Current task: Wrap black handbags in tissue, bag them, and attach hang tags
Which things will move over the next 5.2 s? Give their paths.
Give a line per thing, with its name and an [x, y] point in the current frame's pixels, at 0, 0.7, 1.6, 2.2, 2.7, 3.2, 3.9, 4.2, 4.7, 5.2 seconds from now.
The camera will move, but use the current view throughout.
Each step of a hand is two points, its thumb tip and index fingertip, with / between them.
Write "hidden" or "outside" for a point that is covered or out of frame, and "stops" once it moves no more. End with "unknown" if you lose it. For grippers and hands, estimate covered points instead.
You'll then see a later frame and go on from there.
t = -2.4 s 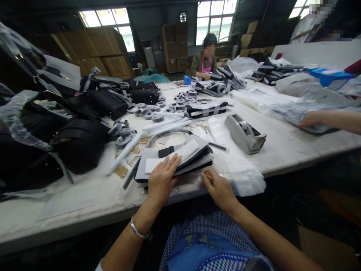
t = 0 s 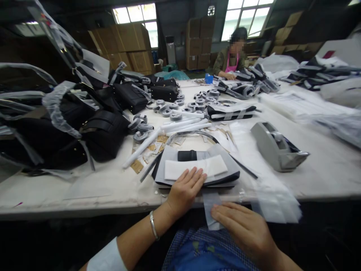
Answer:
clear plastic strip: [213, 211] [209, 176] [211, 175] [212, 175] [212, 176] [212, 176] [210, 173] stops
right hand: [228, 219]/[212, 213] [204, 165]/[206, 167] [238, 153]/[237, 150] [286, 136]/[282, 143] [345, 155]/[329, 158] [312, 171]/[306, 175] [233, 179]/[237, 180] [207, 168]/[210, 167] [204, 169]/[207, 160] [204, 156]/[199, 144]

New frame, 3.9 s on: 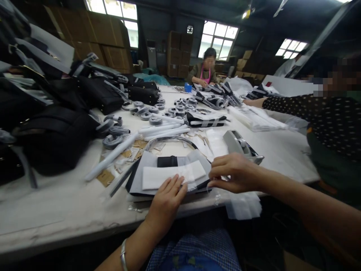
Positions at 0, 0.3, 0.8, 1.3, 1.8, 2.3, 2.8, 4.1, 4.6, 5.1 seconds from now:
black handbag with tissue and foam: [171, 175] [172, 175] [172, 174] [172, 175] [174, 176] [174, 175] [177, 173] [163, 143] [164, 145] [170, 149]
clear plastic strip: [190, 179] [188, 180] [188, 178] [189, 179] [190, 181] [190, 181] [187, 180] [164, 142] [167, 142] [174, 147]
clear plastic strip: hidden hidden hidden hidden hidden hidden hidden [232, 185] [190, 178] [178, 178]
left hand: [178, 193]/[188, 184] [182, 194]/[188, 185] [184, 194]/[189, 187] [183, 192]/[189, 185] [177, 193]/[189, 185] [168, 193]/[181, 183] [150, 194]/[158, 179] [143, 176]/[136, 158] [144, 175]/[137, 158] [146, 179]/[146, 161]
right hand: [212, 184]/[216, 185] [187, 174]/[190, 172] [184, 175]/[187, 165] [184, 161]/[179, 149] [181, 168]/[177, 162] [198, 190]/[189, 177] [186, 211]/[183, 211] [223, 161]/[223, 163] [186, 189]/[181, 185] [169, 166]/[164, 163]

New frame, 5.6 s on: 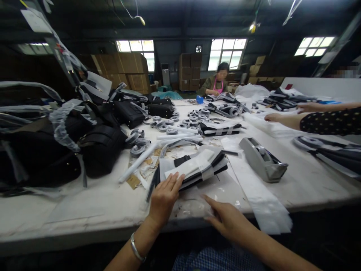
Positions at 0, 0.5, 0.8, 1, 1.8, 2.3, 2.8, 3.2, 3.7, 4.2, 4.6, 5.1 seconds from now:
black handbag with tissue and foam: [191, 168] [196, 179] [196, 180] [196, 180] [202, 179] [203, 180] [203, 180] [202, 180] [197, 176] [195, 175] [198, 176] [197, 178]
clear plastic strip: [205, 167] [214, 180] [213, 182] [214, 181] [217, 178] [216, 182] [217, 182] [216, 182] hidden hidden hidden [207, 181]
clear plastic strip: [206, 209] [199, 234] [199, 228] [198, 227] [204, 241] [204, 242] [204, 247] [207, 239] [191, 186] [188, 182] [190, 184] [192, 184]
left hand: [174, 187]/[183, 175] [183, 198]/[191, 189] [184, 200]/[193, 192] [184, 201]/[193, 192] [184, 203]/[189, 196] [185, 205]/[192, 196] [185, 205]/[192, 194] [185, 205]/[193, 194] [183, 204]/[190, 197] [184, 198]/[191, 189] [188, 198]/[192, 192] [182, 201]/[192, 192]
right hand: [209, 218]/[202, 194] [185, 155]/[188, 154] [179, 155]/[182, 153] [180, 151]/[182, 152] [203, 193]/[187, 190] [215, 218]/[201, 211] [207, 244]/[195, 239] [212, 235]/[198, 229] [195, 181]/[189, 183] [188, 176]/[192, 176] [188, 174]/[191, 172] [264, 151]/[263, 150]

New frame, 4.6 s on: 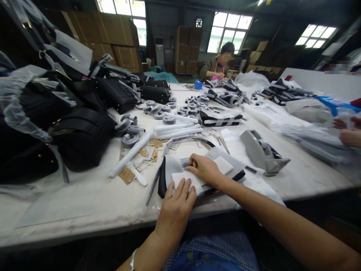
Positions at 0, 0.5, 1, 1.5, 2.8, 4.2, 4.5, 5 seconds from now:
clear plastic strip: hidden [210, 177] [218, 178] [218, 179] [218, 178] [218, 177] [219, 179] [221, 182]
left hand: [191, 196]/[194, 189] [183, 199]/[194, 188] [182, 199]/[194, 188] [182, 200]/[195, 188] [191, 197]/[195, 190] [192, 196]/[195, 190] [191, 195]/[195, 189] [188, 198]/[195, 190]
right hand: [188, 168]/[192, 166] [272, 146]/[270, 145] [279, 143]/[276, 148] [310, 172]/[300, 173] [192, 175]/[197, 174] [183, 174]/[180, 160] [181, 158]/[182, 161] [181, 164]/[181, 161]

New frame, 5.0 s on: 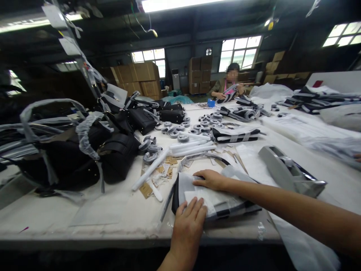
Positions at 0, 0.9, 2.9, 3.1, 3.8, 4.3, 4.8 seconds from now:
black handbag with tissue and foam: [214, 196] [209, 189] [217, 167] [213, 176] [239, 186] [230, 197] [222, 189]
clear plastic strip: [235, 202] [227, 192] hidden hidden hidden hidden hidden
clear plastic strip: [206, 199] [199, 193] hidden hidden hidden hidden hidden
coiled wrapped strap: [183, 137] [183, 137] [182, 137] [186, 149] [221, 145] [226, 147] [212, 142]
left hand: [200, 216]/[207, 208] [181, 204]/[166, 184] [185, 135]/[183, 134] [190, 141]/[187, 146] [230, 139]/[228, 142] [227, 143]/[223, 140] [214, 143]/[206, 136]
right hand: [193, 181]/[194, 178] [242, 176]/[241, 163] [212, 186]/[202, 180] [216, 197]/[202, 180] [206, 169]/[205, 181] [234, 177]/[226, 180] [235, 165]/[230, 163]

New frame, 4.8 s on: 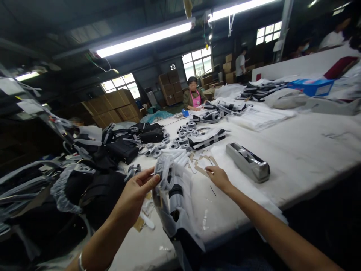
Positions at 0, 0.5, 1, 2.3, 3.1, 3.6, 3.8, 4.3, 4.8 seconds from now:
coiled wrapped strap: [164, 172] [164, 169] [162, 169] [155, 171] [157, 171] [157, 171] [157, 171] [158, 171] [160, 170]
brown paper strip: [203, 172] [203, 172] [203, 172] [203, 172] [203, 172] [203, 172] [203, 172] [203, 172] [204, 182]
left hand: [162, 175]/[163, 166] [161, 174]/[161, 165] [160, 174]/[161, 164] [155, 177]/[156, 167] [156, 176]/[156, 167] stops
right hand: [207, 170]/[204, 169] [211, 160]/[214, 158] [200, 162]/[203, 159] [197, 171]/[198, 167] [200, 171]/[203, 170] [203, 168]/[206, 167] [204, 172]/[206, 172] [203, 168]/[206, 170] [210, 177]/[211, 178]

